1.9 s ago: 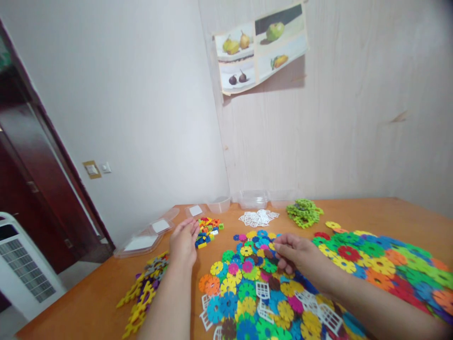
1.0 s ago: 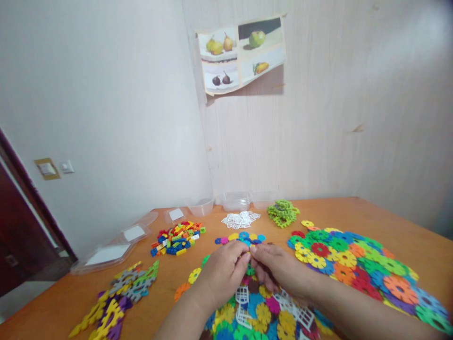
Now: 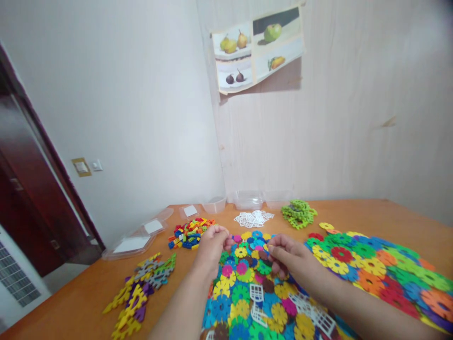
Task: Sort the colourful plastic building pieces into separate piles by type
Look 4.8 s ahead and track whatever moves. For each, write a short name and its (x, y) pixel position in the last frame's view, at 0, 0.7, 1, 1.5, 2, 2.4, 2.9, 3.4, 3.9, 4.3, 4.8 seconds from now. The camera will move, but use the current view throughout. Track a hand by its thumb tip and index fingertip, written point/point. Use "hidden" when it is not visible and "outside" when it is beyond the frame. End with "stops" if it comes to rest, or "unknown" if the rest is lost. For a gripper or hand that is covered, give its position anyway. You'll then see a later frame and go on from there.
white window piece: (257, 293) (257, 293) (257, 293) (257, 293) (257, 293) (257, 293) (257, 293) (257, 293) (260, 295) (263, 274) (267, 275)
left hand: (229, 232)/(227, 233) (192, 226)/(191, 225) (251, 242)/(252, 233) (254, 244)/(253, 246) (183, 230)/(181, 229) (185, 231)/(184, 227) (210, 225)/(210, 227) (247, 260)/(245, 245) (246, 262)/(248, 254) (242, 258)/(246, 255) (244, 258)/(249, 256)
right hand: (267, 245)/(270, 253) (268, 245)/(271, 256) (266, 245)/(269, 264) (265, 246)/(266, 268) (270, 241)/(269, 260) (271, 241)/(272, 260) (275, 236)/(280, 251) (267, 258)/(269, 262) (262, 311)/(259, 294) (267, 270)/(274, 280) (270, 267)/(267, 262)

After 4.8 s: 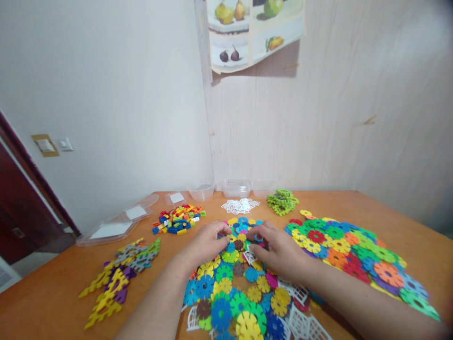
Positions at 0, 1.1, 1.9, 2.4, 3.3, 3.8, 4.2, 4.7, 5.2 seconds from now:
lime green interlocking piece: hidden hidden (242, 254) (205, 252) (145, 249) (147, 253) stops
white window piece: (249, 256) (249, 253) (251, 247) stops
left hand: (229, 241)/(234, 239) (242, 280)/(244, 276) (236, 240)/(230, 248) (224, 226)/(222, 231) (133, 250)/(135, 250) (131, 264)/(132, 266) (132, 263)/(132, 265) (166, 272)/(167, 263) outside/(229, 272)
right hand: (253, 249)/(250, 245) (259, 254)/(256, 254) (259, 254)/(255, 255) (257, 236)/(256, 242) (306, 266)/(298, 262) (305, 270)/(298, 271) (305, 265)/(297, 264) (301, 262)/(302, 270) (294, 271)/(297, 281)

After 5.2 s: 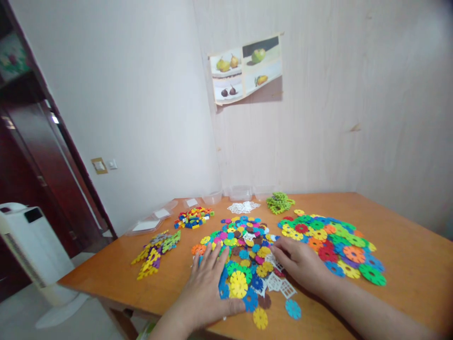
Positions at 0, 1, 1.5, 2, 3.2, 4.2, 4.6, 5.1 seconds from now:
purple interlocking piece: hidden hidden hidden hidden hidden (194, 225) (161, 240) (163, 244)
left hand: (241, 309)/(228, 250) (243, 240)/(244, 247) (249, 245)/(243, 248) (245, 244)/(240, 245) (239, 245)/(239, 243) (192, 234)/(192, 234) (156, 248)/(156, 248) (156, 250)/(155, 250)

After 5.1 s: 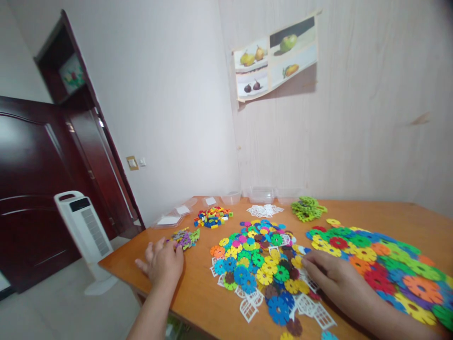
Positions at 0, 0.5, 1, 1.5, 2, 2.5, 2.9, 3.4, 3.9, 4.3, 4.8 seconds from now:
left hand: (177, 245)/(177, 245) (183, 240)/(181, 236) (228, 247)/(227, 243) (249, 261)/(245, 239) (253, 234)/(254, 229) (244, 223)/(242, 228) (247, 224)/(248, 228) (247, 223)/(247, 227) (240, 218)/(243, 223) (235, 237)/(238, 235) (235, 228)/(236, 225)
right hand: (303, 264)/(310, 277) (302, 262)/(309, 276) (304, 262)/(311, 276) (303, 262)/(309, 276) (303, 263)/(309, 277) (303, 263)/(309, 278) (303, 264)/(309, 278) (303, 262)/(303, 270) (298, 248)/(300, 256) (284, 252)/(288, 263) (284, 254)/(284, 265)

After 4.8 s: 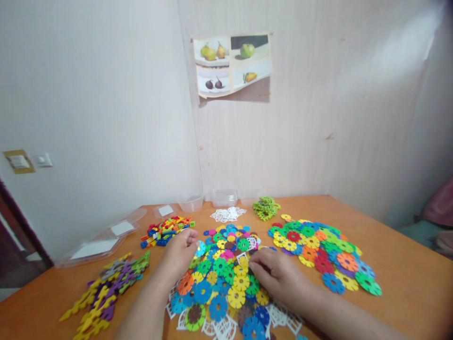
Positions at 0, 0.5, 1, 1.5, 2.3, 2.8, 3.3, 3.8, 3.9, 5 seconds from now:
blue flower disc: (200, 248) (239, 264) (261, 239) hidden hidden hidden hidden hidden hidden hidden
yellow flower disc: hidden hidden (229, 254) (230, 257) (282, 227) hidden hidden hidden hidden hidden
green flower disc: hidden hidden hidden hidden hidden hidden hidden (239, 258) (246, 268) hidden
left hand: (200, 244)/(200, 239) (240, 252)/(238, 244) (232, 246)/(229, 241) (234, 248)/(229, 239) (221, 236)/(218, 234) (222, 250)/(219, 252) (218, 264)/(216, 263) (235, 253)/(231, 251) (243, 259)/(238, 256) (220, 267)/(223, 256)
right hand: (255, 264)/(255, 275) (241, 275)/(237, 254) (262, 246)/(262, 237) (270, 245)/(266, 233) (282, 231)/(284, 226) (285, 233)/(285, 225) (264, 253)/(261, 247) (252, 275)/(245, 245) (249, 282)/(239, 255) (273, 245)/(269, 234)

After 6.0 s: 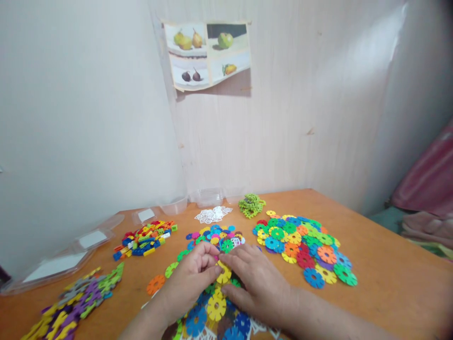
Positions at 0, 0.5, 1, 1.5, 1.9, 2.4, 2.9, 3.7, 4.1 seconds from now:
yellow flower disc: (224, 273) (266, 230) hidden hidden hidden hidden hidden hidden hidden
yellow flower disc: hidden hidden hidden hidden (221, 265) (221, 266) (226, 266) (283, 226) hidden
left hand: (223, 264)/(222, 260) (205, 246)/(204, 249) (194, 241)/(191, 248) (190, 241)/(185, 252) (220, 277)/(217, 270) (219, 277)/(216, 281) (225, 260)/(223, 253) (231, 276)/(227, 267) (233, 299)/(231, 284)
right hand: (226, 288)/(219, 267) (267, 233)/(267, 224) (264, 243)/(262, 231) (257, 311)/(244, 283) (245, 276)/(239, 276) (241, 266)/(231, 254) (230, 286)/(223, 255) (281, 225)/(282, 216) (254, 247)/(251, 239)

